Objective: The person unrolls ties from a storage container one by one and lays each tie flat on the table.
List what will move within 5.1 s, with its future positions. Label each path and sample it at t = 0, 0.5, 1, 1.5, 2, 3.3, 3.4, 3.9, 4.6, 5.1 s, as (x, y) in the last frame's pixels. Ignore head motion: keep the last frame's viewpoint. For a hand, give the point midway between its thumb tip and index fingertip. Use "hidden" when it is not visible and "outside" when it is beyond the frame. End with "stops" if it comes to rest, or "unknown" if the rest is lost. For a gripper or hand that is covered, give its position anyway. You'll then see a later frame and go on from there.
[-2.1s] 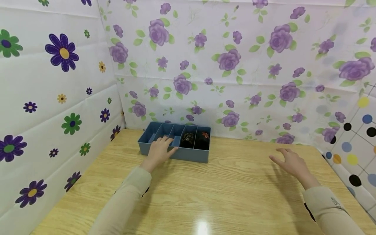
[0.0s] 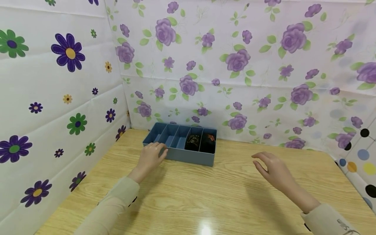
left hand: (165, 148) (167, 142) (172, 139) stops
right hand: (249, 159) (235, 158) (225, 157) (216, 156) (205, 150) (190, 137) (189, 137) (187, 135) (188, 140) (189, 142)

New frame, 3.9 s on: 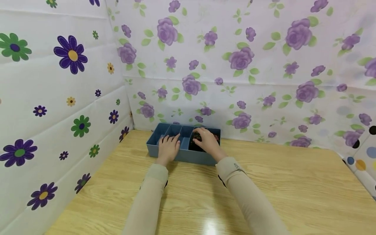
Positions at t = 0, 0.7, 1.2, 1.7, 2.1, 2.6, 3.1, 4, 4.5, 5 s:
right hand: (191, 135) (192, 140) (193, 142) (192, 142) (193, 143) (193, 144) (192, 144) (192, 142) (192, 140) (194, 139)

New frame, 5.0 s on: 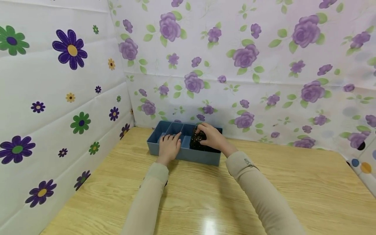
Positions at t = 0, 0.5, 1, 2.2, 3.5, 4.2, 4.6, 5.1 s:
black tie with gold floral pattern: (198, 140) (200, 139) (201, 141) (224, 151) (236, 171) (238, 179) (238, 183) (238, 188)
right hand: (195, 138) (197, 137) (198, 138) (224, 149) (235, 169) (238, 177) (238, 180) (237, 185)

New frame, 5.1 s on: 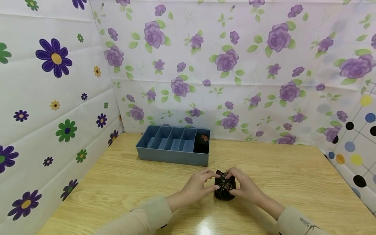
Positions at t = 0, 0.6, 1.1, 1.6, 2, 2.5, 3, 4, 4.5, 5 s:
left hand: (217, 180) (219, 182) (219, 182) (216, 182) (213, 183) (211, 185) (213, 193) (213, 192) (211, 192) (210, 192)

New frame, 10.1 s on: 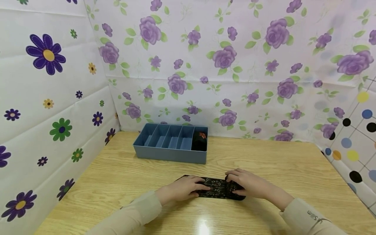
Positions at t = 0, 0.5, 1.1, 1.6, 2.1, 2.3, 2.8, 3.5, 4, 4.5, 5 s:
left hand: (203, 190) (198, 189) (193, 188) (193, 186) (198, 187) (202, 188) (207, 191) stops

